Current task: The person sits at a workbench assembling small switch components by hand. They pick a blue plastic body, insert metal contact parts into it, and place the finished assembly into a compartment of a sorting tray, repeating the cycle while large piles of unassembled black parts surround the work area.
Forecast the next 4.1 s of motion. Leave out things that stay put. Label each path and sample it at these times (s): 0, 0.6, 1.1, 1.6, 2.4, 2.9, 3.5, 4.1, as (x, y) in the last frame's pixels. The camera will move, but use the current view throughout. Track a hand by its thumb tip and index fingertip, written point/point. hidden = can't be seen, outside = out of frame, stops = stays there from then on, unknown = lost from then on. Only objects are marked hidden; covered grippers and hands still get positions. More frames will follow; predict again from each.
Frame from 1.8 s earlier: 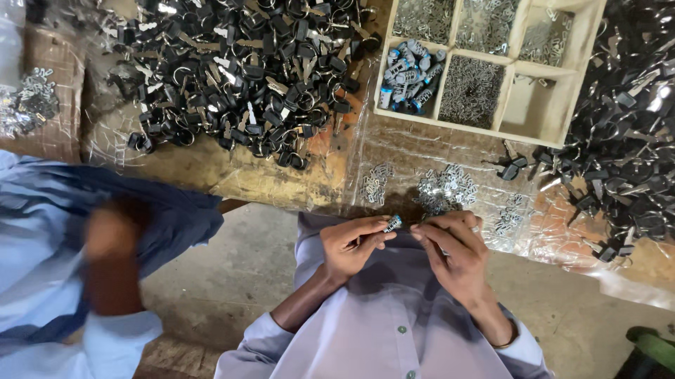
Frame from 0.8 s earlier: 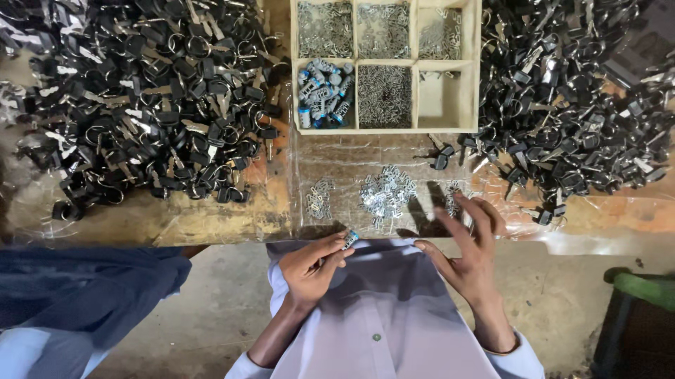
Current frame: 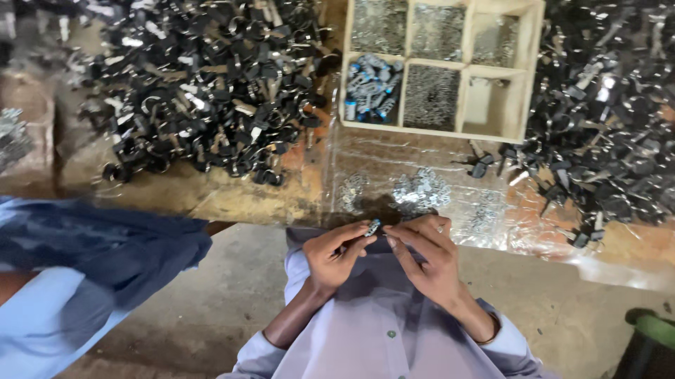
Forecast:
blue-tipped metal lock cylinder: (372, 227) (367, 226) (364, 228) (375, 228) (372, 239) (370, 247) (382, 232) (386, 247)
black-headed keys on a ring: (480, 164) (480, 164) (480, 164) (480, 164) (480, 164) (496, 209) (420, 229) (424, 247)
left hand: (365, 238)/(363, 227) (359, 239)/(357, 230) (356, 239)/(354, 229) (368, 240)/(365, 229) (384, 266)/(386, 255) (363, 246)/(365, 238) (380, 235)/(376, 225) (383, 253)/(381, 243)
right hand: (395, 244)/(391, 229) (377, 241)/(372, 228) (403, 240)/(408, 234) (393, 243)/(395, 235) (393, 261)/(401, 244) (473, 230)/(486, 223) (417, 237)/(417, 221) (402, 259)/(398, 250)

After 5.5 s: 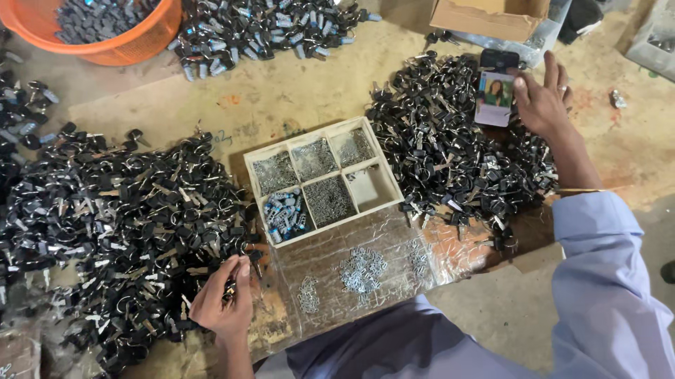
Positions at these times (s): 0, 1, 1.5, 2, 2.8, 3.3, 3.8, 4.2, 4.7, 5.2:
black-headed keys on a ring: hidden hidden hidden (468, 213) (385, 226) (385, 226) (385, 226) (385, 226) (385, 226) hidden
left hand: (239, 262)/(231, 256) (244, 262)/(236, 255) (247, 263)/(240, 256) (258, 250)/(253, 242) (291, 227)/(282, 216) (294, 231)/(287, 219) (295, 234)/(288, 220) (294, 232)/(288, 218) (302, 230)/(294, 212) (314, 222)/(305, 220)
right hand: (511, 69)/(497, 64) (513, 79)/(495, 76) (437, 215)/(440, 204) (450, 212)/(461, 212) (493, 138)/(488, 120) (503, 97)/(487, 86) (513, 97)/(516, 65) (505, 108)/(500, 88) (385, 192)/(379, 182) (340, 205)/(341, 197)

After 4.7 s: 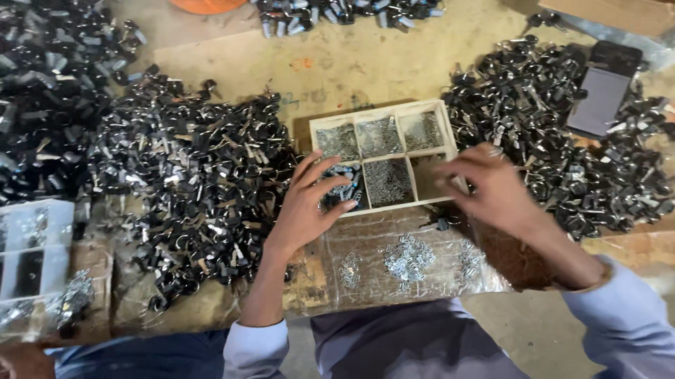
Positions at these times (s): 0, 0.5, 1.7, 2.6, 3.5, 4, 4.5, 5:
blue-tipped metal lock cylinder: hidden (348, 174) (375, 193) (378, 197) stops
left hand: (352, 206)/(348, 186) (364, 200)/(355, 196) (378, 203)/(373, 184) (380, 202)/(375, 189) stops
right hand: (446, 183)/(442, 171) (393, 187)/(396, 179) (393, 192)/(386, 188) (391, 196)/(381, 188) (391, 191)/(386, 185) (388, 194)/(384, 188) (388, 195)/(388, 187) (393, 193)/(388, 187)

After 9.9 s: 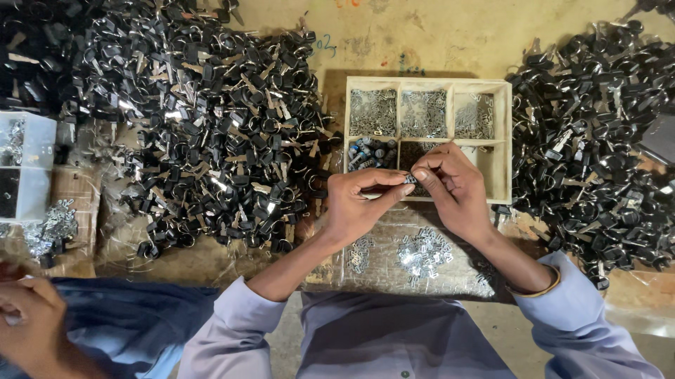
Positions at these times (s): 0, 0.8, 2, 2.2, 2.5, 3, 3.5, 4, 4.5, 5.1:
blue-tipped metal lock cylinder: (409, 179) (412, 175) (375, 296) (377, 289) (381, 286) (387, 285) (380, 286) (362, 284) (393, 288) (401, 286)
left hand: (406, 189)/(404, 176) (404, 186)/(401, 174) (370, 305)/(365, 290) (371, 299)/(365, 287) (376, 297)/(370, 284) (384, 297)/(377, 285) (372, 299)/(370, 288) (356, 297)/(352, 288) (386, 301)/(382, 290) (395, 300)/(391, 287)
right hand: (418, 175)/(415, 169) (480, 217)/(478, 205) (491, 310)/(494, 298) (474, 313)/(478, 304) (423, 297)/(422, 291) (402, 292)/(403, 279) (390, 299)/(387, 286) (386, 291)/(388, 266) (422, 289)/(421, 282) (412, 296)/(423, 287)

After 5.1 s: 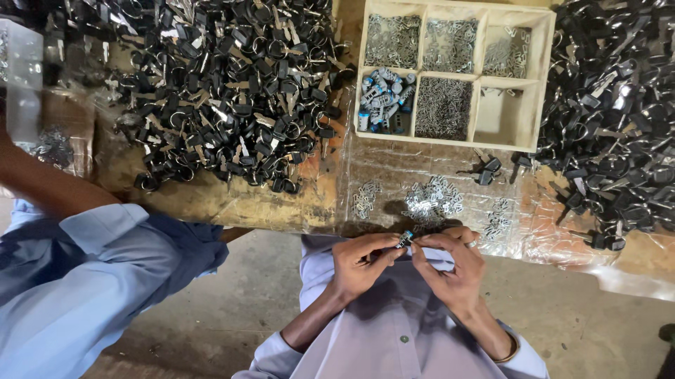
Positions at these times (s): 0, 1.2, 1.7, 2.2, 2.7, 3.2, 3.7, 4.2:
blue-tipped metal lock cylinder: (405, 239) (393, 240) (395, 240) (397, 253) (389, 241) (398, 245) (378, 240) (380, 238)
left hand: (398, 252)/(395, 239) (384, 253)/(382, 240) (387, 253)/(385, 243) (388, 263)/(388, 250) (382, 252)/(379, 240) (390, 258)/(388, 248) (371, 252)/(368, 241) (375, 250)/(371, 237)
right hand: (415, 248)/(429, 239) (414, 252)/(413, 242) (400, 256)/(402, 247) (404, 266)/(402, 255) (406, 258)/(406, 251) (404, 260)/(411, 250) (395, 253)/(402, 220) (412, 255)/(407, 242)

